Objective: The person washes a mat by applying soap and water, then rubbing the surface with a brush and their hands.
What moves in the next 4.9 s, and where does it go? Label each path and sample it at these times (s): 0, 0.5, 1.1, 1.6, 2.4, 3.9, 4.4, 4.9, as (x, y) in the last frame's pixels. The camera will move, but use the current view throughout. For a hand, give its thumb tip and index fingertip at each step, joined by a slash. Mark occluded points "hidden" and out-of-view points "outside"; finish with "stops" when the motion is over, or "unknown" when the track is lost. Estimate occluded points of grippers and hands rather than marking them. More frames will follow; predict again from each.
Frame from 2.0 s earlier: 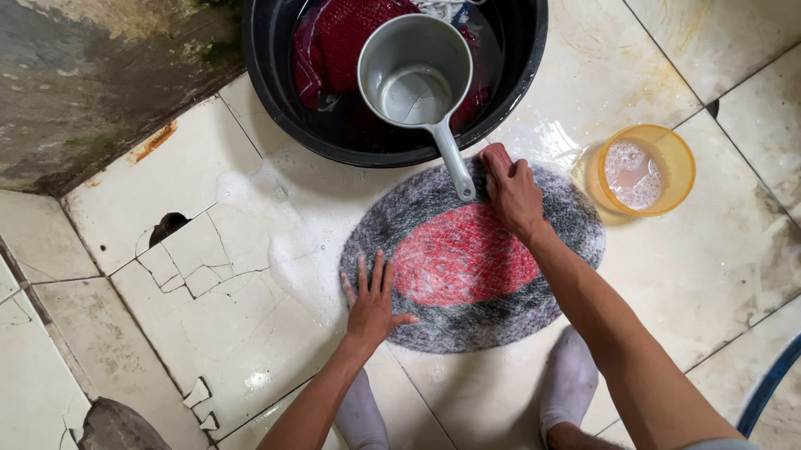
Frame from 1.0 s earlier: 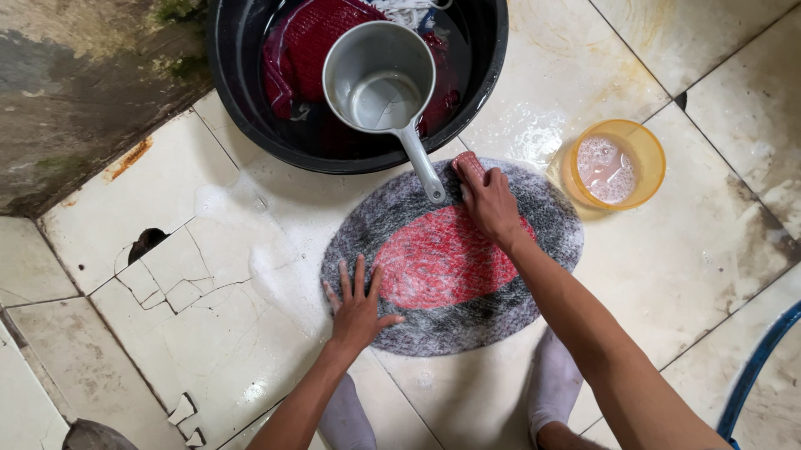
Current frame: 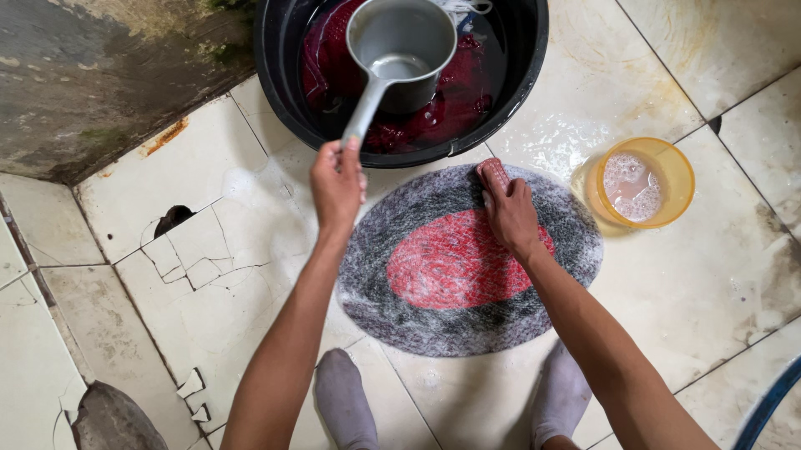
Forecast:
reddish scrub brush: (494, 175) (495, 175) (440, 190) (467, 176) (418, 200) (421, 207) (513, 167) (493, 178)
grey water dipper: (399, 50) (388, 60) (382, 58) stops
left hand: (354, 145)/(360, 151) (305, 144)/(291, 140) (422, 268)/(414, 228) (421, 292)/(413, 230) (429, 297)/(415, 241) (427, 296)/(415, 242) (427, 293)/(419, 234) (423, 288)/(416, 233)
right hand: (485, 195)/(486, 168) (485, 197)/(487, 169) (441, 217)/(428, 194) (466, 198)/(455, 180) (421, 221)/(408, 203) (418, 228)/(408, 206) (499, 182)/(503, 155) (487, 196)/(479, 178)

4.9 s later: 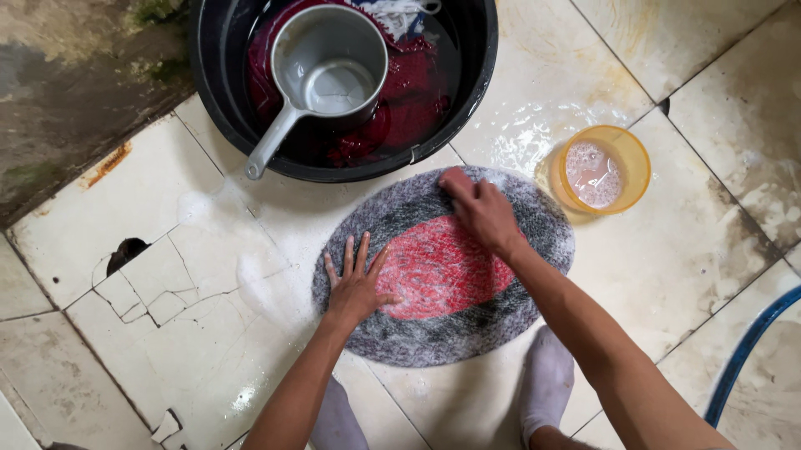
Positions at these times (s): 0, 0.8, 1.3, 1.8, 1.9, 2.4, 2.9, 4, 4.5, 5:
reddish scrub brush: (457, 184) (417, 276) (486, 210) (371, 297) (374, 294) (422, 228) (360, 290) (355, 258) (348, 257) (399, 197)
left hand: (400, 302)/(387, 247) (392, 286)/(377, 242) (383, 315)/(364, 274) (382, 336)/(349, 274) (383, 337)/(350, 274) (384, 335)/(352, 282) (370, 336)/(360, 313) stops
right hand: (453, 203)/(443, 185) (420, 299)/(403, 276) (481, 227)/(476, 206) (378, 320)/(355, 292) (381, 319)/(359, 294) (420, 248)/(407, 225) (369, 313)/(346, 289) (365, 278)/(347, 260) (357, 278)/(339, 263) (397, 222)/(386, 202)

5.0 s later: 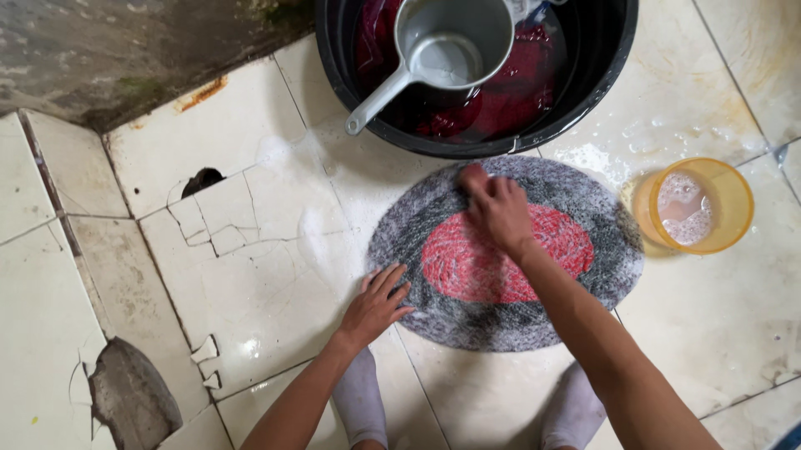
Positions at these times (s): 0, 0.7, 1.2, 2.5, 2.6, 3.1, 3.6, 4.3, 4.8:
reddish scrub brush: (474, 180) (443, 244) (490, 196) (471, 196) (509, 177) (573, 208) (580, 235) (443, 303) (512, 265)
left hand: (413, 311)/(408, 285) (424, 299)/(421, 250) (419, 297)/(433, 253) (421, 297)/(432, 253) (422, 297)/(434, 253) (420, 308)/(431, 248) (422, 308)/(431, 249) (434, 318)/(432, 262) (436, 322)/(433, 264)
right hand: (466, 205)/(460, 182) (446, 273)/(432, 241) (482, 219)/(476, 195) (465, 218)/(457, 200) (503, 203)/(496, 185) (559, 228)/(572, 199) (570, 255)/(575, 227) (447, 328)/(433, 300) (504, 288)/(498, 261)

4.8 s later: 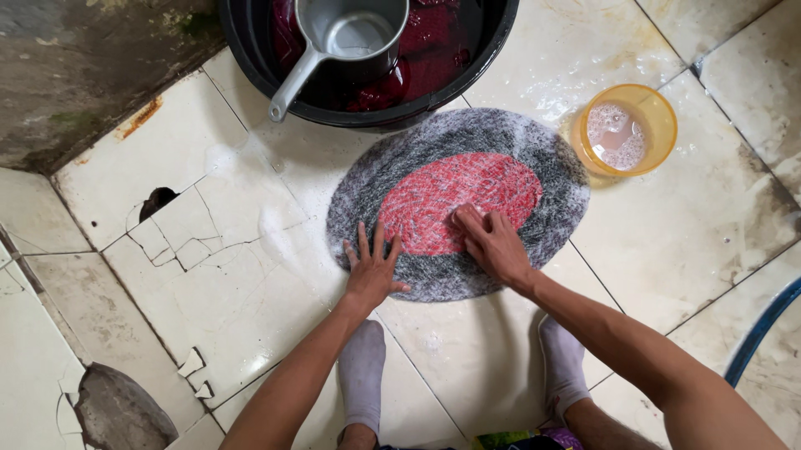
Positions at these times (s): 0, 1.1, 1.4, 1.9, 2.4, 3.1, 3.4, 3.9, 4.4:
reddish scrub brush: (469, 220) (452, 247) (447, 253) (456, 221) (455, 209) (419, 251) (489, 191) (448, 263) (534, 204)
left hand: (411, 290)/(398, 235) (400, 289)/(426, 249) (402, 289)/(426, 248) (402, 289)/(427, 247) (402, 288)/(426, 247) (393, 291)/(407, 262) (393, 290)/(415, 254) (404, 283)/(416, 246) (402, 284)/(416, 248)
right hand: (467, 244)/(456, 219) (452, 261)/(458, 251) (453, 275)/(435, 256) (460, 243)/(443, 222) (456, 232)/(443, 209) (424, 273)/(406, 249) (490, 212)/(476, 189) (456, 284)/(437, 262) (530, 228)/(522, 202)

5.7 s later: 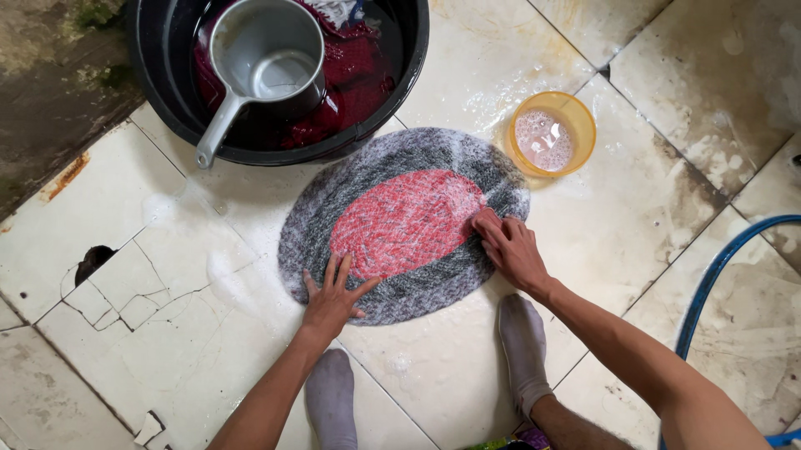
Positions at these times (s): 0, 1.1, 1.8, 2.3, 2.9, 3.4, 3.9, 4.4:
reddish scrub brush: (486, 222) (518, 209) (432, 240) (506, 193) (494, 216) (453, 232) (502, 197) (411, 265)
left hand: (362, 314)/(380, 277) (377, 307)/(371, 262) (378, 318)/(378, 266) (375, 317)/(384, 266) stops
right hand: (486, 245)/(483, 219) (505, 224)/(519, 194) (435, 262)/(421, 239) (493, 209)/(495, 181) (494, 235)/(481, 215) (456, 255)/(443, 233) (497, 219)/(489, 194) (418, 285)/(398, 266)

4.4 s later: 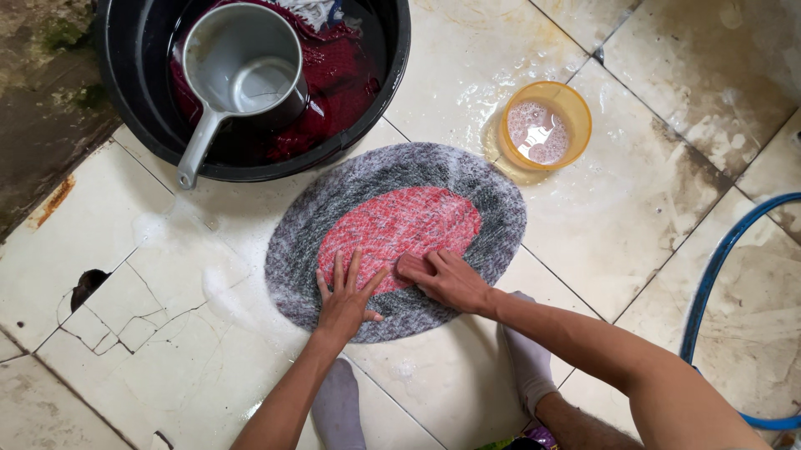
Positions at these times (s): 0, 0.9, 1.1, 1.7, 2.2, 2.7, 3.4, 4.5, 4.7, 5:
reddish scrub brush: (414, 267) (407, 267) (433, 237) (469, 216) (522, 190) (437, 233) (434, 227) (449, 193) (466, 146) (433, 173)
right hand: (422, 287)/(400, 270) (416, 288)/(393, 270) (442, 256)/(422, 236) (473, 224)/(479, 233) (519, 212)/(509, 187) (444, 255)/(423, 238) (437, 237)/(440, 229) (456, 217)/(436, 199) (467, 167)/(452, 145) (435, 180)/(441, 186)

